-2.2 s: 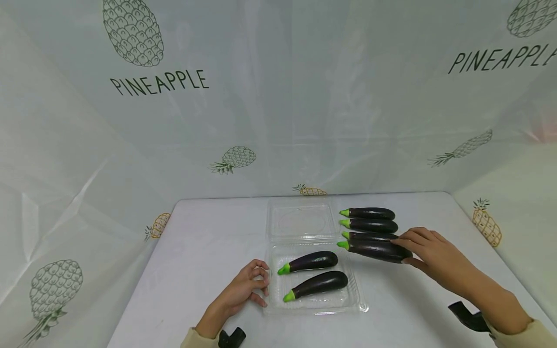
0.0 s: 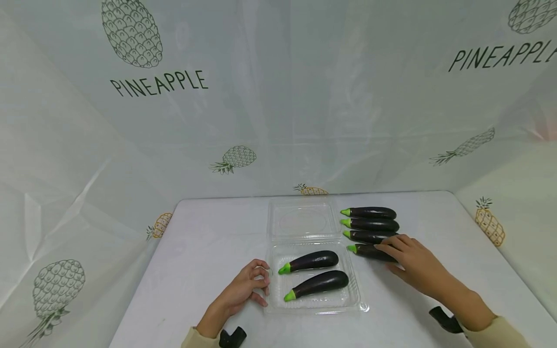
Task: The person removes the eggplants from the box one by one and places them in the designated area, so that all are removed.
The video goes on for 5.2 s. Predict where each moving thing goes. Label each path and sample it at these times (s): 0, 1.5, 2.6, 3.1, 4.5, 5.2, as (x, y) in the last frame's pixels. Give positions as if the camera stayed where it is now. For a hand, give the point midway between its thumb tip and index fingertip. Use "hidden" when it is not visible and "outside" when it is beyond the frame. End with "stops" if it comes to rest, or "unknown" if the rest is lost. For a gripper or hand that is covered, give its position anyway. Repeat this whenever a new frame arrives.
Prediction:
dark purple eggplant with green stem: (319, 284) (316, 284) (330, 272) (354, 260) (395, 259) (384, 268)
right hand: (386, 261) (333, 289) (351, 275) (377, 266) (419, 268) (407, 275)

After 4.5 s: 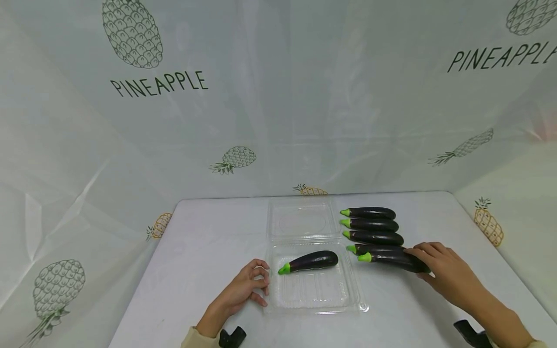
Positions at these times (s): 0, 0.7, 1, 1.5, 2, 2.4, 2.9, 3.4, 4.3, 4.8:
dark purple eggplant with green stem: (394, 259) (384, 267) (382, 267) (379, 265) (379, 267) (375, 266) (390, 268) stops
right hand: (418, 268) (407, 275) (404, 275) (401, 273) (399, 274) (381, 269) (345, 264) (326, 268) (326, 273) (329, 272)

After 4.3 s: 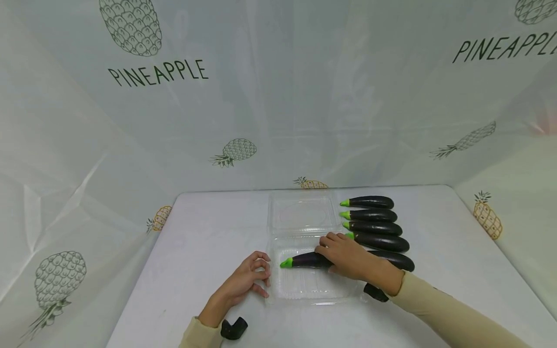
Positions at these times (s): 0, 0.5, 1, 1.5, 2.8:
dark purple eggplant with green stem: (312, 259) (314, 264) (334, 250) (370, 253) (396, 278)
right hand: (326, 265) (330, 265) (352, 254) (390, 260) (416, 287)

